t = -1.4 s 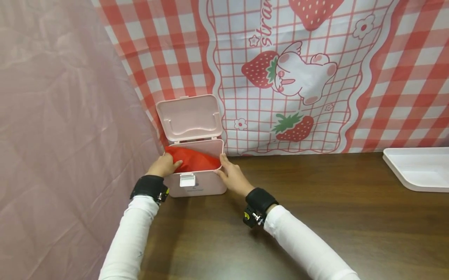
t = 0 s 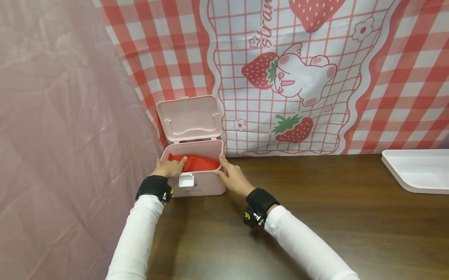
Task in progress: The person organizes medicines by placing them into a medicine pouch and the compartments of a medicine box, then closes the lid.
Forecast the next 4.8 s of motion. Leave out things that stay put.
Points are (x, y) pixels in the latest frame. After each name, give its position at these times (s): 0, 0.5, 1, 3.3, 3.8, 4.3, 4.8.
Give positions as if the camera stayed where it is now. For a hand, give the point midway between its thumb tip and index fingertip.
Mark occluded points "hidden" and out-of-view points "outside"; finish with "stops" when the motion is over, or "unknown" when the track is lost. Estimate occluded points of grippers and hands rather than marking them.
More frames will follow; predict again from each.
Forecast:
white compartment tray: (425, 170) (425, 170) (425, 170) (430, 181) (415, 187) (384, 194) (347, 205)
left hand: (188, 160) (190, 161) (203, 156) (402, 189) (381, 194) (349, 193) (309, 201)
right hand: (221, 163) (224, 162) (255, 163) unknown

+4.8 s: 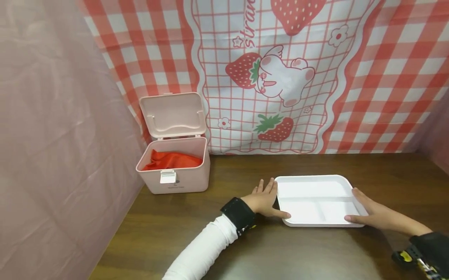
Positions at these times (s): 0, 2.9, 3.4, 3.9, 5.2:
white compartment tray: (320, 201) hidden (271, 226) hidden hidden

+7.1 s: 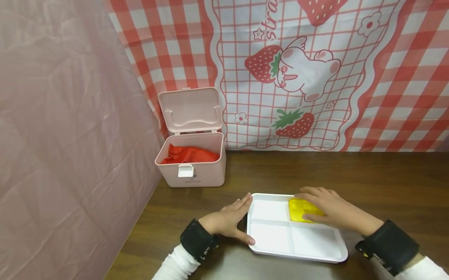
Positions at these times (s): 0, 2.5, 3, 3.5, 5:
small pink pill case: hidden hidden hidden (416, 226) (276, 207)

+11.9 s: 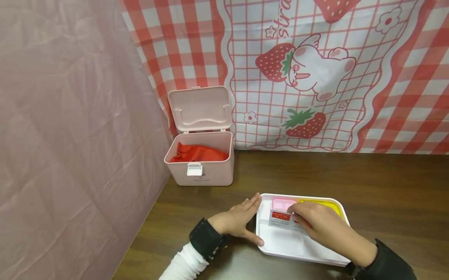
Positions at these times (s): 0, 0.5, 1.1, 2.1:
red and white wipe sachets: (290, 221) (280, 230) (279, 238) (279, 239)
right hand: (295, 216) (282, 224) (282, 231) (295, 233)

